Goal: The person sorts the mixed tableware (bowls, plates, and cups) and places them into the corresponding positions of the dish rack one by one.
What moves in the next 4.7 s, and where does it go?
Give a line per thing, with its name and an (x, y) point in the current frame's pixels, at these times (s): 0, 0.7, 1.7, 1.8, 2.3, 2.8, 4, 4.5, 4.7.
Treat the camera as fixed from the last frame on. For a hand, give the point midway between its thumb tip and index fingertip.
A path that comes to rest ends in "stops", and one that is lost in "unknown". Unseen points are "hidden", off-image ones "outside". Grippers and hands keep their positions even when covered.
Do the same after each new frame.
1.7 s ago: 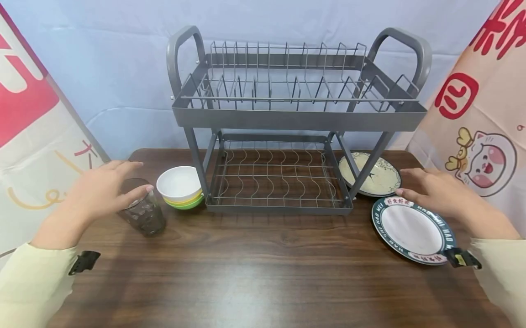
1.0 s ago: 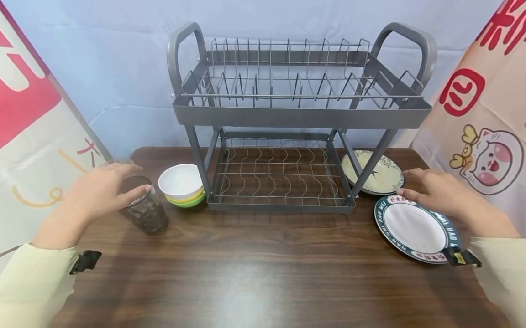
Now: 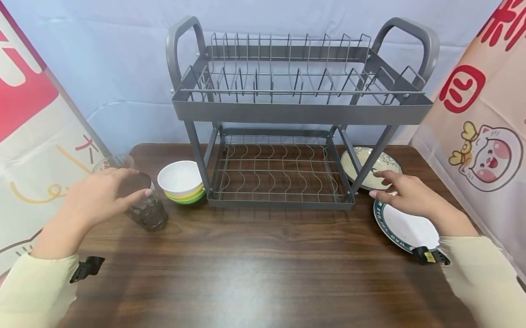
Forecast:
dark gray translucent cup: (145, 204) (145, 204) (145, 204) (145, 204) (145, 204) (139, 201) (139, 200) (134, 196) (132, 193)
left hand: (151, 181) (146, 184) (143, 190) (143, 191) (133, 188) (135, 194) (144, 197) (139, 190) (136, 188)
right hand: (378, 184) (361, 191) (356, 193) stops

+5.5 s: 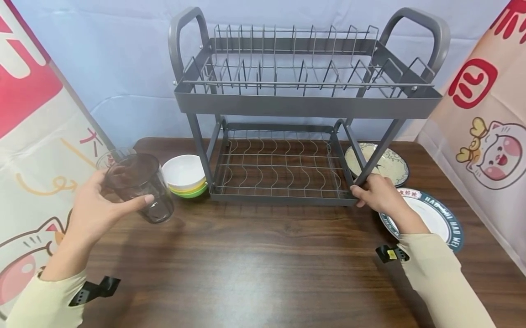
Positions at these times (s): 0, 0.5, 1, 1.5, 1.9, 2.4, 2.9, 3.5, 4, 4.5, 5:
dark gray translucent cup: (142, 187) (167, 192) (183, 195) (196, 195) (204, 196) (220, 195) (232, 194) (244, 197) (258, 201) (267, 207) (267, 208)
left hand: (146, 183) (173, 188) (189, 192) (203, 195) (208, 195) (227, 195) (237, 193) (249, 197) (261, 200) (270, 205) (268, 207)
right hand: (359, 190) (360, 190) (361, 188) (361, 188) (358, 200) (351, 201) (320, 208) (296, 222) (287, 219) (280, 226) (283, 227)

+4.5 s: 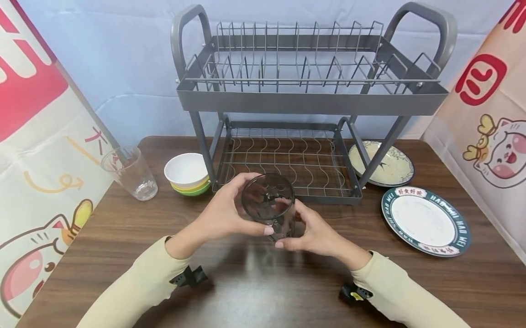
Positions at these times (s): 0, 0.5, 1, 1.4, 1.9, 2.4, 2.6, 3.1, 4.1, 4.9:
dark gray translucent cup: (270, 205) (269, 206) (282, 199) (288, 197) (290, 197) (294, 198) (291, 205) (296, 204) (307, 198) (299, 178)
left hand: (273, 203) (270, 205) (255, 205) (246, 202) (223, 190) stops
right hand: (283, 224) (285, 226) (299, 222) (304, 216) (309, 208) (317, 201) (317, 201) (323, 191) (323, 181) (315, 159)

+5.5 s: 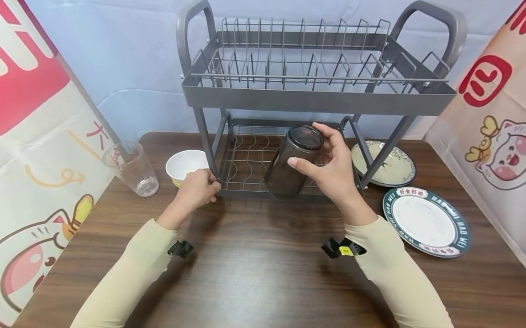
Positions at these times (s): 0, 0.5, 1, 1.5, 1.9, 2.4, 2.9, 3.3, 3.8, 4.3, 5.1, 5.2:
dark gray translucent cup: (293, 160) (283, 146) (270, 138) (263, 135) (257, 134) (253, 134) (245, 135) stops
right hand: (310, 143) (298, 129) (281, 121) (268, 117) (263, 121) (259, 119) (252, 121) (249, 123) (254, 113) (254, 112) (251, 117) (250, 119)

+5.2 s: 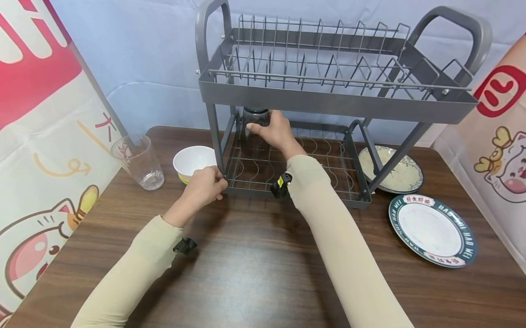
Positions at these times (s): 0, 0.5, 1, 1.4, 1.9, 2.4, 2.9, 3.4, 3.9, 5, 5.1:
right hand: (261, 117) (270, 125) (274, 145) (276, 147) (283, 147) (295, 154) (305, 160) (315, 168) (327, 173) (350, 184) (352, 184)

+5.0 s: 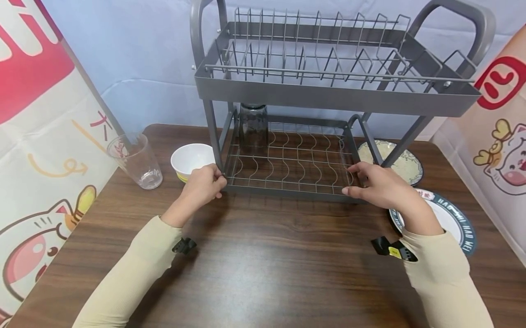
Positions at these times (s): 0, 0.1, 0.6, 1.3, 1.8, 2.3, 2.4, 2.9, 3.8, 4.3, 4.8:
right hand: (351, 179) (353, 180) (363, 183) (365, 188) (365, 191) (370, 194) (371, 194) (371, 193) stops

